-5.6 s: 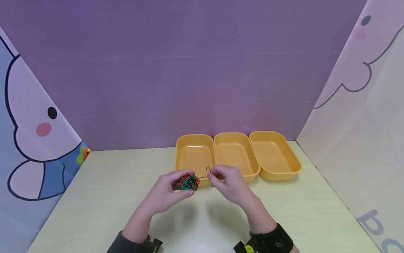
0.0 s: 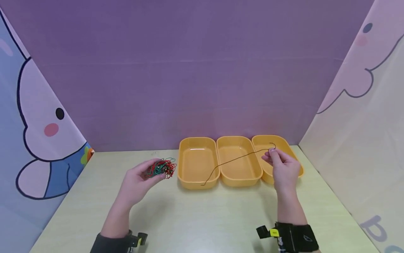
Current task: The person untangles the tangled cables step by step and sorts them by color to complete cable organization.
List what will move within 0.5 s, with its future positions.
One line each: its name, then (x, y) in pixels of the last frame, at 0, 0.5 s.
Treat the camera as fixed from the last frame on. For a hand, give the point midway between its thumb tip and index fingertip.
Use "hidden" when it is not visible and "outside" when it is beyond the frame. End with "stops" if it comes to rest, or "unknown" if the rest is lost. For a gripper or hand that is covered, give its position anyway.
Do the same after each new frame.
thin black wire: (236, 159) (254, 139)
right hand: (264, 147) (279, 132)

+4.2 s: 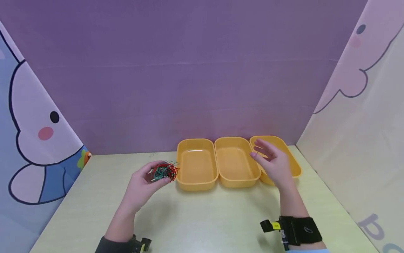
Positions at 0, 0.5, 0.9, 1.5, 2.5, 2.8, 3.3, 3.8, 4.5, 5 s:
tangled bundle of colored wires: (164, 171) (165, 172) (170, 174) (179, 176) (186, 179) (186, 179) (184, 179) (179, 176) (173, 174) (168, 173)
thin red wire: hidden hidden hidden hidden hidden (199, 179) (200, 178) (202, 174) (206, 170) (210, 167)
left hand: (168, 168) (169, 169) (173, 170) (182, 172) (188, 175) (189, 175) (186, 174) (181, 172) (176, 170) (172, 168)
right hand: (249, 147) (246, 154) (233, 157) (209, 166) (197, 177) (198, 178) (201, 175) (209, 172) (216, 167) (221, 164)

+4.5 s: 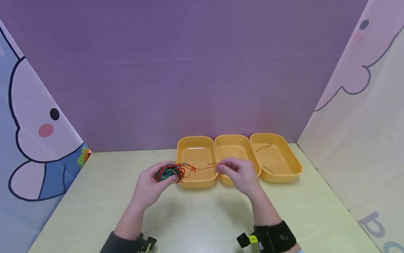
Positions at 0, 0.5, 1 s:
tangled bundle of colored wires: (172, 172) (167, 171) (164, 169)
thin red wire: (206, 168) (210, 165) (215, 161)
left hand: (175, 168) (172, 166) (168, 165)
right hand: (216, 165) (220, 161) (227, 157)

